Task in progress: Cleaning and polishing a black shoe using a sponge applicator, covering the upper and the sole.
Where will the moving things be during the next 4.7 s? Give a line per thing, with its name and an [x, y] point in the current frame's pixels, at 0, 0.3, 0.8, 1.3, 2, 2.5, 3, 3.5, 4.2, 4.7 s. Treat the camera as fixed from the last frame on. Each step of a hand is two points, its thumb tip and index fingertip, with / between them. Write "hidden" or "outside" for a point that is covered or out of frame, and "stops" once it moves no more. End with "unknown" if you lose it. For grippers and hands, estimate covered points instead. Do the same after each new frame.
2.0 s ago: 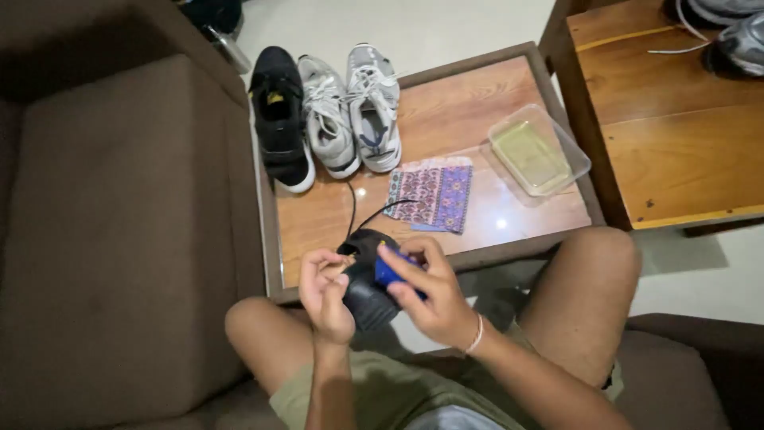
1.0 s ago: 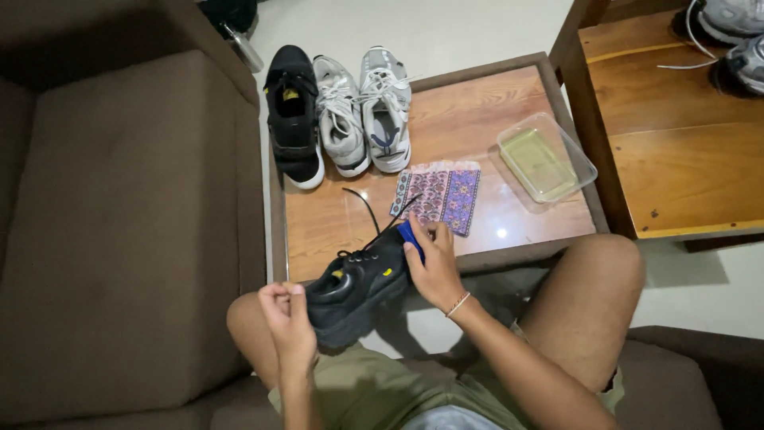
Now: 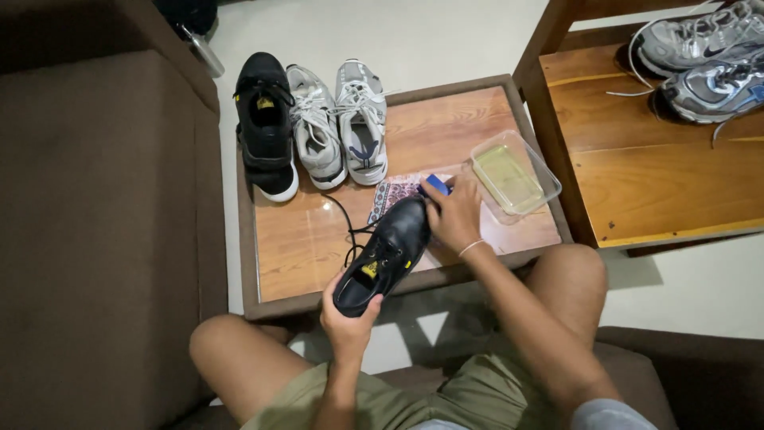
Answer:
small blue shoe brush: [436, 188] [401, 227] [423, 189] [413, 193] [510, 151] [505, 154] [446, 185] [426, 193] [436, 182] [432, 192]
left hand: [377, 295]/[340, 275] [377, 294]/[340, 275] [377, 295]/[340, 275] [291, 350]/[261, 324] [74, 407]/[53, 382] unknown
right hand: [428, 202]/[420, 182] [394, 244]/[381, 223] [416, 202]/[407, 182] [406, 209]/[397, 190] [510, 161]/[510, 144] [506, 167]/[507, 142] [449, 179]/[445, 158] [422, 211]/[412, 189] [430, 198]/[423, 179] [423, 209]/[415, 186]

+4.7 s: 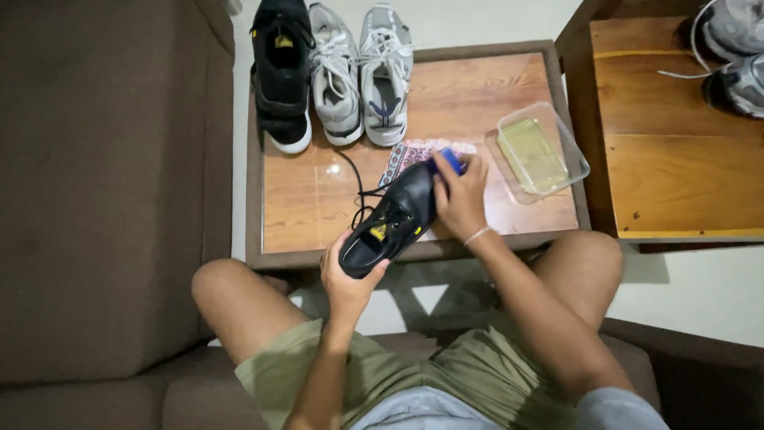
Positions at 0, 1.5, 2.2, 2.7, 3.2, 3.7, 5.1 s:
black leather lace-up shoe: [392, 220] [405, 220] [406, 286] [394, 309] [388, 275] [393, 266] [368, 249]
small blue shoe brush: [449, 161] [505, 182] [506, 264] [481, 255] [436, 303] [439, 283] [499, 219]
left hand: [389, 262]/[349, 232] [341, 259]/[342, 252] [344, 337]/[343, 327] [337, 376]/[333, 355] [328, 320]/[329, 306] [334, 302]/[340, 302] [330, 280]/[333, 277]
right hand: [437, 178]/[433, 152] [496, 203]/[497, 165] [491, 279]/[484, 263] [467, 278]/[457, 262] [419, 321]/[415, 310] [426, 299]/[421, 285] unknown

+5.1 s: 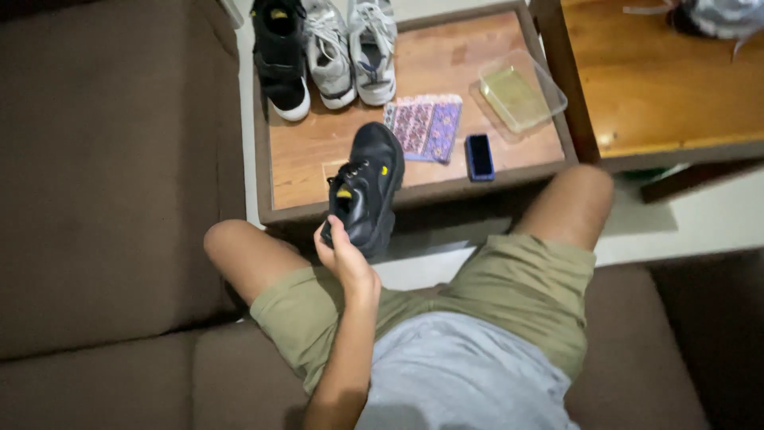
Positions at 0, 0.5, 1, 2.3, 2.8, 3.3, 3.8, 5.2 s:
black leather lace-up shoe: [365, 191] [371, 192] [373, 192] [377, 193] [380, 183] [382, 178] [380, 178] [376, 176]
small blue shoe brush: [480, 158] [480, 158] [480, 158] [480, 153] [538, 82] [535, 51] [544, 61] [516, 61]
left hand: [331, 214]/[334, 216] [337, 209]/[336, 213] [340, 210]/[339, 214] [356, 226]/[331, 216] [362, 226]/[344, 217] [366, 222]/[350, 212] [367, 222]/[349, 211] [375, 219]/[355, 211]

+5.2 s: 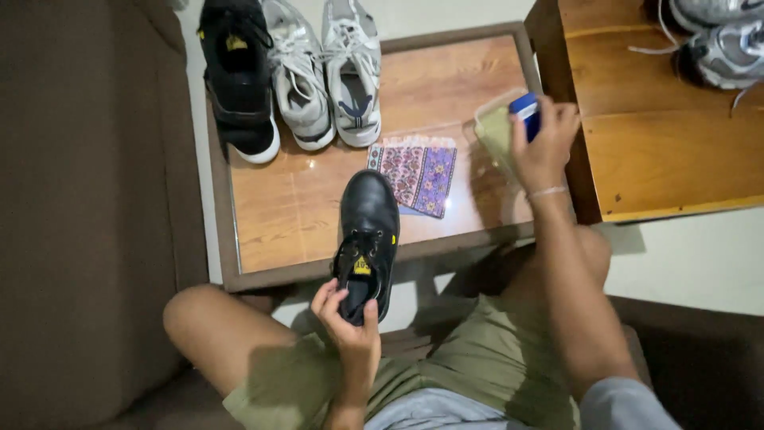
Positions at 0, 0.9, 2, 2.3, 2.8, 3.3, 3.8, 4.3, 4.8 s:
black leather lace-up shoe: [366, 245] [369, 248] [371, 260] [371, 261] [370, 256] [371, 256] [381, 266] [391, 292] [394, 334]
small blue shoe brush: [525, 115] [430, 200] [403, 184] [402, 199] [410, 243] [415, 237] [405, 299] [408, 340] [467, 210]
left hand: [367, 298]/[343, 287] [362, 299]/[358, 307] [351, 296]/[343, 311] [357, 299]/[347, 314] [350, 296]/[343, 311] [351, 294]/[346, 306] [355, 308]/[344, 328] [357, 347]/[340, 368] [361, 415]/outside
right hand: [513, 117]/[530, 95] [433, 216]/[427, 195] [389, 205]/[381, 185] [396, 214]/[387, 198] [393, 257]/[391, 237] [395, 253]/[392, 235] [391, 311]/[383, 299] [403, 322]/[396, 312] [442, 232]/[435, 207]

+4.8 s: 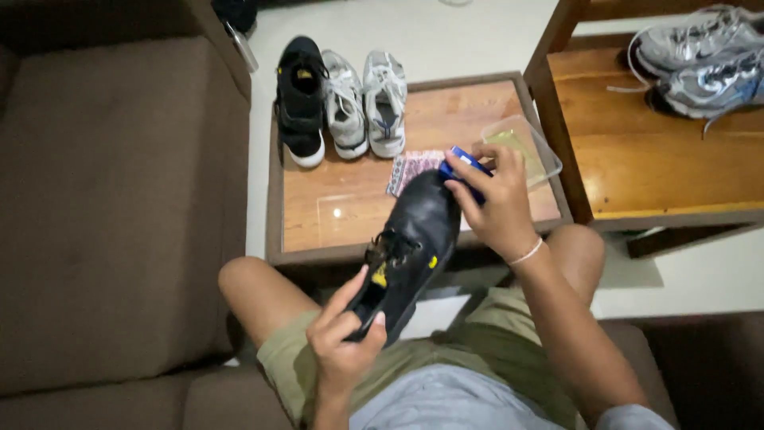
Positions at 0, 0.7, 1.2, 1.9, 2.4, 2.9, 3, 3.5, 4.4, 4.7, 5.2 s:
black leather lace-up shoe: [408, 256] [391, 246] [385, 241] [401, 240] [394, 245] [401, 251] [401, 250] [403, 250] [410, 244] [414, 248] [400, 237]
small blue shoe brush: [466, 168] [464, 207] [422, 253] [417, 255] [444, 250] [477, 179] [480, 174] [479, 204] [438, 238] [469, 224] [434, 258]
left hand: [379, 313]/[358, 335] [358, 302]/[335, 331] [349, 293]/[342, 319] [368, 290]/[357, 314] [355, 294]/[343, 322] [358, 299]/[344, 324] [356, 300]/[343, 325] [361, 297]/[345, 324] [380, 291]/[367, 318] [383, 295]/[366, 322] [368, 282]/[364, 307]
right hand: [448, 190]/[442, 163] [449, 229]/[450, 205] [410, 267]/[399, 252] [404, 275]/[401, 251] [433, 254]/[433, 232] [468, 188]/[471, 162] [471, 189]/[474, 162] [465, 222]/[468, 195] [416, 261]/[418, 234] [444, 235]/[452, 209] [423, 270]/[423, 244]

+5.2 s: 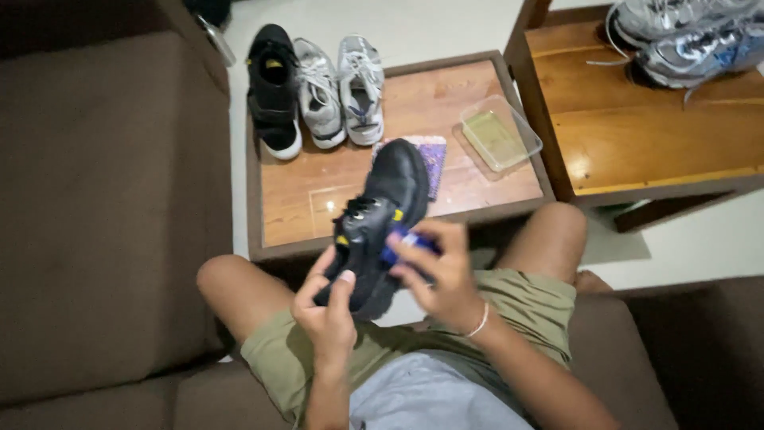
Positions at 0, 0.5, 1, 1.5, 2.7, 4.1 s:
black leather lace-up shoe: [376, 227] [345, 237] [361, 216] [376, 227] [322, 194] [337, 217]
small blue shoe brush: [409, 246] [499, 124] [498, 124] [413, 216] [521, 124] [406, 200]
left hand: [345, 274]/[343, 300] [308, 245]/[314, 234] [339, 227]/[343, 216] [336, 212]/[360, 226] [314, 182]/[287, 195] [304, 212]/[275, 205]
right hand: [400, 259]/[397, 233] [491, 127]/[498, 111] [492, 125]/[495, 112] [402, 221]/[403, 196] [509, 124]/[520, 105] [391, 202]/[402, 182]

